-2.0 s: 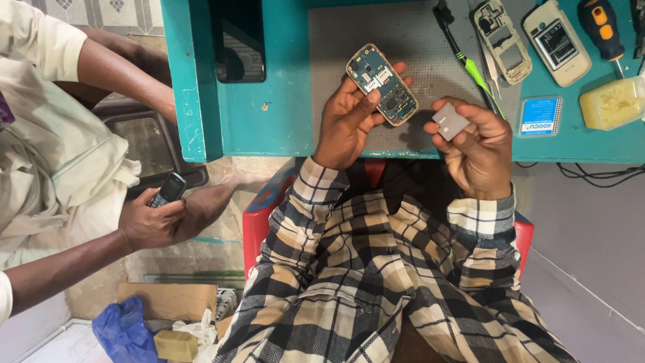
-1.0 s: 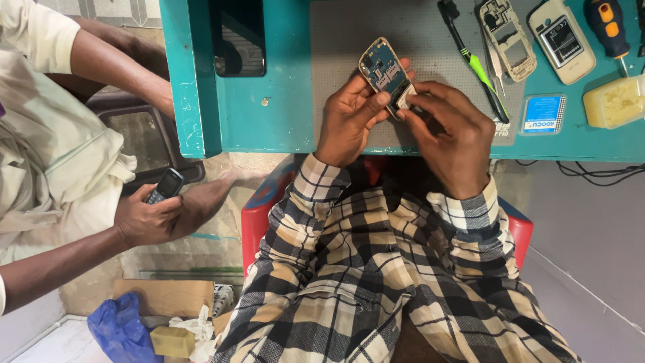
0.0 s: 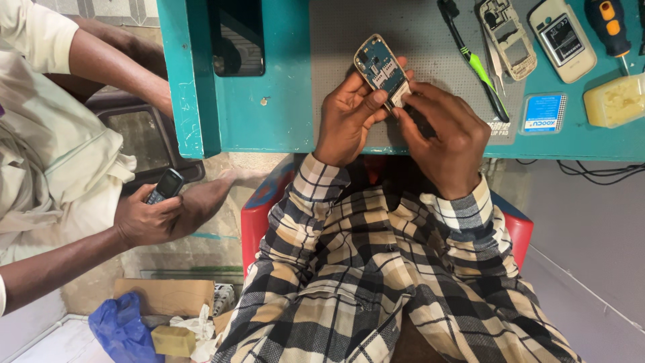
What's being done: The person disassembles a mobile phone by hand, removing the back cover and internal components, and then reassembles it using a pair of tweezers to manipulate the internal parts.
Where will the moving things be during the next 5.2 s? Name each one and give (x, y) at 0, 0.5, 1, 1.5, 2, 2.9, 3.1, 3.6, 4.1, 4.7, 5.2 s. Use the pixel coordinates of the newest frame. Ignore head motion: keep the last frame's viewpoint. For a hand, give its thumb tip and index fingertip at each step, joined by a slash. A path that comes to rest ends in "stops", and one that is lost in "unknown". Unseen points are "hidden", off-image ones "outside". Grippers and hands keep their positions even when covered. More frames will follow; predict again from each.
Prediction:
left hand: (383, 90)/(391, 61) (384, 92)/(390, 61) (385, 93)/(388, 59) (387, 95)/(390, 60) (390, 103)/(395, 67) (386, 95)/(390, 57) (385, 94)/(389, 56) (387, 98)/(388, 60) (392, 102)/(395, 66) (393, 104)/(393, 62) (388, 96)/(377, 56)
right hand: (399, 111)/(408, 95) (400, 112)/(408, 97) (397, 114)/(404, 102) (398, 113)/(404, 99) (396, 113)/(412, 92) (386, 117)/(420, 83) (387, 126)/(421, 87) (417, 103)/(418, 96) (416, 100)/(416, 99) stops

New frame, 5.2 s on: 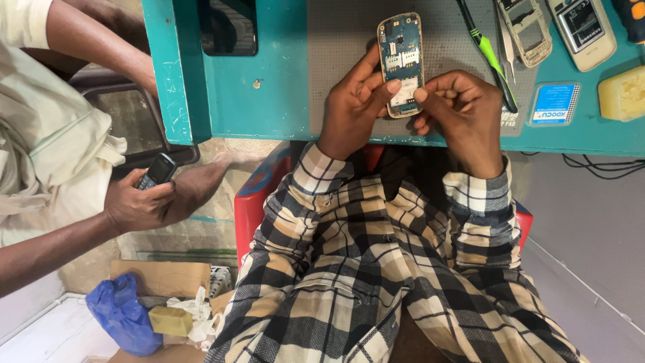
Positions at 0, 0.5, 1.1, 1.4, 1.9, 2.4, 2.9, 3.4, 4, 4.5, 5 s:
opened phone with exposed circuit board: (401, 65) (401, 61) (400, 64) (406, 65) (410, 65) (416, 74) (416, 67) (412, 64) (405, 64) (406, 67) (408, 74)
left hand: (394, 85)/(384, 40) (395, 82)/(383, 37) (399, 95)/(389, 42) (399, 94)/(393, 43) (401, 93)/(404, 46) (404, 100)/(402, 56) (405, 94)/(401, 48) (400, 93)/(400, 47) (398, 90)/(399, 62) (398, 95)/(401, 69) (399, 97)/(400, 71)
right hand: (419, 93)/(422, 93) (421, 87)/(424, 90) (419, 88)/(425, 93) (424, 88)/(425, 84) (425, 88)/(426, 82) (422, 93)/(423, 87) (429, 92)/(427, 80) (436, 90)/(428, 77) (423, 96)/(436, 83) (419, 95)/(433, 79) (426, 95)/(435, 84)

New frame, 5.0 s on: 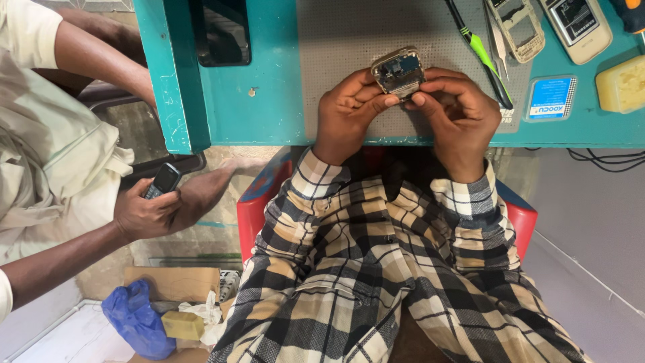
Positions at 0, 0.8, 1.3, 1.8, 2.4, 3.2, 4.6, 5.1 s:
small silver metal shield plate: (405, 90) (407, 91) (406, 95) (411, 92) (411, 92) (410, 94) (404, 85) (417, 84)
left hand: (390, 97)/(391, 71) (391, 102)/(392, 80) (392, 101)/(393, 82) (395, 102)/(397, 84) (396, 101)/(399, 78) (395, 100)/(397, 79) (389, 91)/(383, 76) (400, 96)/(395, 73)
right hand: (417, 94)/(425, 83) (406, 100)/(426, 81) (410, 101)/(427, 88) (417, 94)/(431, 84) (417, 92)/(431, 84) (422, 95)/(431, 87) (411, 95)/(428, 79) (410, 97)/(436, 69)

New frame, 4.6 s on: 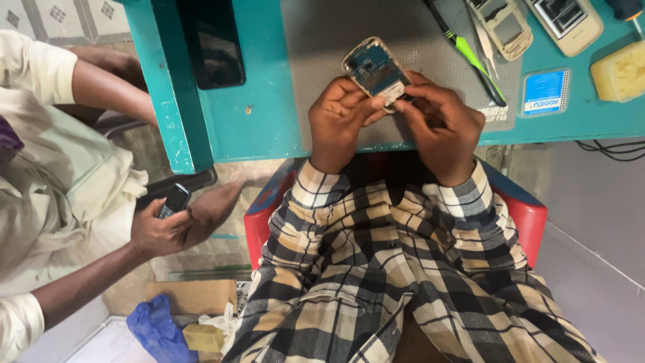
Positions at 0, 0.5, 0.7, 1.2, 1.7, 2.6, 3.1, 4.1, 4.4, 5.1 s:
opened phone with exposed circuit board: (378, 74) (381, 86) (387, 95) (384, 101) (384, 98) (375, 93) (376, 95) (376, 98) (378, 101) (380, 104)
small silver metal shield plate: (391, 93) (402, 92) (406, 97) hidden hidden (394, 96) (395, 97) (397, 99) (399, 101) hidden
metal tweezers: (485, 42) (485, 42) (485, 42) hidden hidden (463, 30) (486, 16) (554, 76) (524, 121) (507, 102)
beige phone inner frame with cutouts: (501, 20) (501, 20) (501, 20) (501, 20) (501, 20) (501, 20) (494, 2) (479, 23) stops
left hand: (377, 100)/(371, 85) (387, 104)/(381, 82) (388, 109)/(380, 97) (384, 106)/(371, 100) (385, 105)/(374, 99) (379, 105)/(366, 69) (380, 107)/(371, 85) (380, 109)/(371, 90) (381, 110)/(372, 91) (380, 112)/(376, 98)
right hand: (397, 103)/(411, 86) (397, 105)/(417, 77) (404, 108)/(425, 64) (402, 98)/(420, 93) (405, 93)/(416, 91) (481, 53)/(492, 37) (508, 53)/(501, 28) (508, 104)/(534, 64) (450, 113)/(474, 102) (438, 101)/(461, 88)

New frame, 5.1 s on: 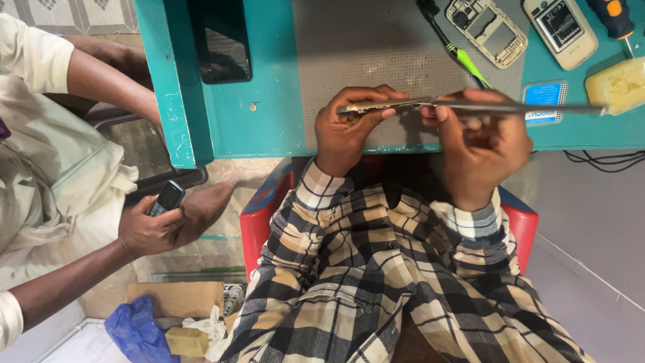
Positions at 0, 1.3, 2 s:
metal tweezers: (509, 107) (511, 84) (464, 88)
right hand: (446, 103)/(468, 91) (451, 103)/(471, 100) (421, 107)/(431, 94)

